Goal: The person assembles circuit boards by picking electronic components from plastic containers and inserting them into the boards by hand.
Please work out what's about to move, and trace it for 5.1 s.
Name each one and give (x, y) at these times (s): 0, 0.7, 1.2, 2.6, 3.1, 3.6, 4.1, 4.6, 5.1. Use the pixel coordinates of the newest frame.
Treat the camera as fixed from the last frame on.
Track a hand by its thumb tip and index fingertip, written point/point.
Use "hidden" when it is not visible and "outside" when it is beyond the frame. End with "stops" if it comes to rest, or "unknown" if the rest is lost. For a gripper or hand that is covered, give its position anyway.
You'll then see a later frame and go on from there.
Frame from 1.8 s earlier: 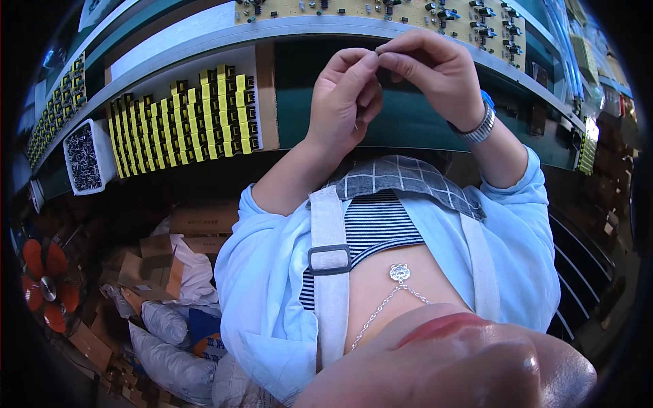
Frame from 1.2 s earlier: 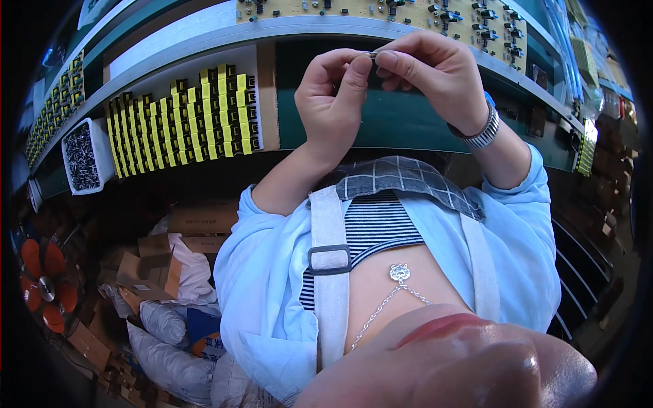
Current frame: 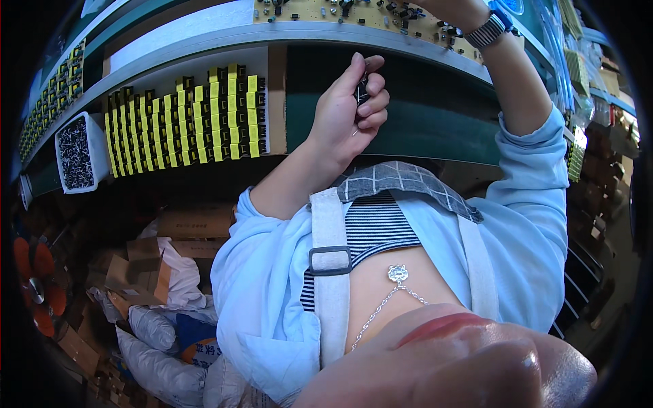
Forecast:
handful of small black components: (361, 91) (369, 100) (348, 91) (370, 94) (373, 88) (375, 90) (377, 93) (378, 95) (386, 95)
small black capacitor: hidden hidden hidden hidden (411, 69) (409, 74) (411, 73) (421, 83) hidden
left hand: (357, 57)/(379, 61) (357, 56)/(384, 31) (393, 84)/(386, 54) (353, 51)/(398, 47) (409, 86)/(404, 49) (399, 82)/(402, 64) (394, 67)/(415, 65) (413, 98)/(415, 77) (388, 64)/(411, 67)
right hand: outside (392, 80)/(369, 70) (409, 70)/(398, 78) outside (422, 69)/(415, 83) (422, 78)/(409, 85) (423, 83)/(420, 67) (429, 96)/(427, 77) (441, 25)/(443, 17)

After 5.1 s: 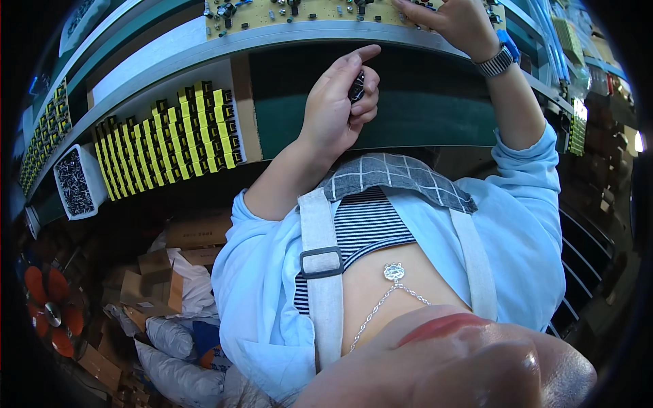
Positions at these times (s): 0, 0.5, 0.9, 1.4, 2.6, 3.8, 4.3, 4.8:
handful of small black components: (356, 88) (365, 94) (375, 104) (345, 84) (358, 91) (368, 97) (351, 87) (359, 84)
left hand: (352, 55)/(379, 53) (353, 48)/(389, 43) (359, 46)/(390, 45) (378, 77)/(377, 63) (352, 55)/(385, 51) (344, 49)/(388, 36) (393, 86)/(385, 53) (351, 44)/(380, 49)
right hand: (404, 4)/outside (392, 75)/(383, 56) (384, 84)/(380, 72) (399, 65)/(380, 74) outside (388, 74)/(385, 57) (410, 61)/(387, 72) (401, 29)/(392, 13)

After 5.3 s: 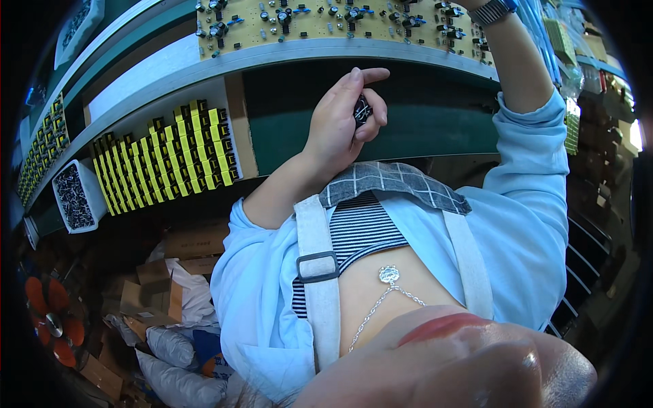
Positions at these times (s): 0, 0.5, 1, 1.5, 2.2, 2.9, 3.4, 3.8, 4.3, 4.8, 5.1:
handful of small black components: (361, 111) (357, 108) (343, 128) (329, 125) hidden hidden hidden (298, 118) (303, 116) (288, 115) (298, 116)
small black capacitor: hidden hidden hidden hidden (314, 82) (295, 88) (262, 58) hidden hidden hidden hidden
left hand: (353, 71)/(385, 72) (338, 62)/(383, 59) (305, 76)/(368, 66) (288, 66)/(358, 65) (294, 88)/(309, 74) (276, 96)/(289, 85) (249, 75)/(285, 69) (285, 83)/(304, 66) (290, 82)/(312, 66) (251, 82)/(305, 70) (254, 78)/(321, 58)
right hand: outside outside (347, 114)/(341, 105) (337, 123)/(327, 108) (325, 89)/(319, 94) (312, 90)/(300, 78) (278, 58)/(271, 49) (272, 14)/(274, 1) (273, 12)/outside (307, 94)/(282, 76) (307, 105)/(303, 99)

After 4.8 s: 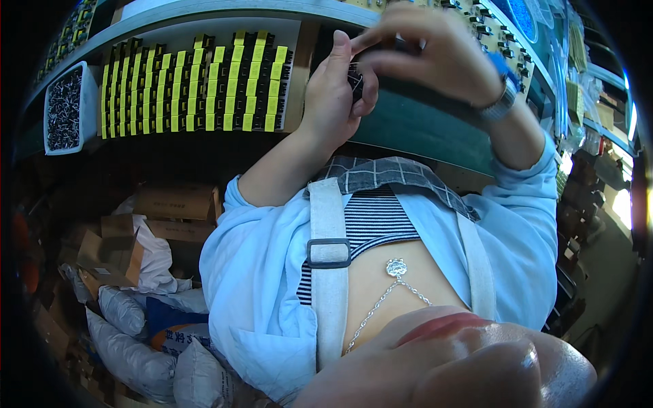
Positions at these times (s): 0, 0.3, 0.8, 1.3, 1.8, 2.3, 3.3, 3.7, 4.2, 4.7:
handful of small black components: (355, 82) (368, 85) (365, 80) (362, 75) (368, 84) (373, 90) (368, 92) hidden hidden hidden
small black capacitor: hidden hidden (390, 62) (406, 70) (387, 48) hidden hidden hidden hidden hidden
small black capacitor: hidden hidden hidden hidden hidden hidden hidden hidden (397, 66) (377, 49)
left hand: (336, 36)/(384, 48) (352, 33)/(402, 45) (374, 60)/(381, 56) (395, 79)/(398, 46) (369, 49)/(381, 55) (377, 57)/(398, 48) (373, 51)/(391, 57) (367, 45)/(388, 48) (389, 74)/(397, 46) (357, 38)/(370, 61)
right hand: (384, 69)/(368, 44) (385, 78)/(378, 72) (404, 64)/(391, 46) (421, 66)/(401, 70) (401, 64)/(398, 44) outside outside outside (410, 64)/(393, 72) (394, 57)/(383, 38)

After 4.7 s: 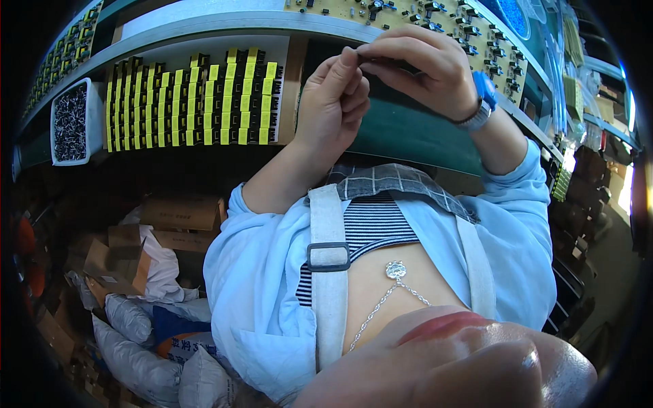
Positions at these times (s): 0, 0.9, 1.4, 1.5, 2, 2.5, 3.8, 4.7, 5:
handful of small black components: hidden (361, 100) (358, 102) (358, 102) (393, 119) (416, 103) hidden (417, 121) (414, 118)
small black capacitor: hidden hidden hidden hidden hidden (450, 97) (463, 106) hidden hidden
left hand: (341, 50)/(355, 72) (364, 67)/(384, 62) (363, 68)/(382, 63) (365, 67)/(386, 63) (390, 68)/(422, 97) (438, 96)/(438, 78) (453, 95)/(457, 105) (433, 91)/(444, 105) (429, 88)/(441, 101)
right hand: (378, 66)/(365, 48) outside outside outside (403, 110)/(402, 96) (462, 98)/(446, 96) (464, 115)/(470, 101) (483, 60)/(482, 52) (482, 60)/(481, 53)

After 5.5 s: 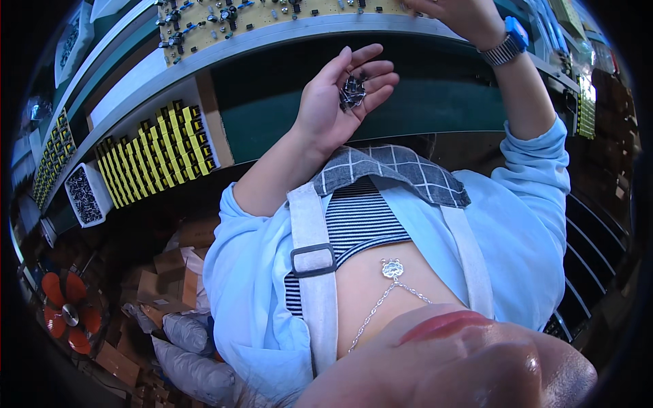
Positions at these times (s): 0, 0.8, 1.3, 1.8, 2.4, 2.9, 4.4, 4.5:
handful of small black components: (353, 92) hidden hidden hidden (353, 97) (351, 89) (367, 101) hidden
left hand: (343, 52)/(378, 50) (380, 81)/(387, 66) (376, 74)/(371, 59) (357, 59)/(368, 50) (362, 62)/(378, 50) (354, 54)/(377, 51) (368, 65)/(382, 85) (376, 73)/(385, 81)
right hand: outside (396, 67)/(386, 71) (401, 63)/(379, 55) (390, 65)/(382, 37) outside outside (389, 67)/(372, 58) (393, 72)/(378, 65)

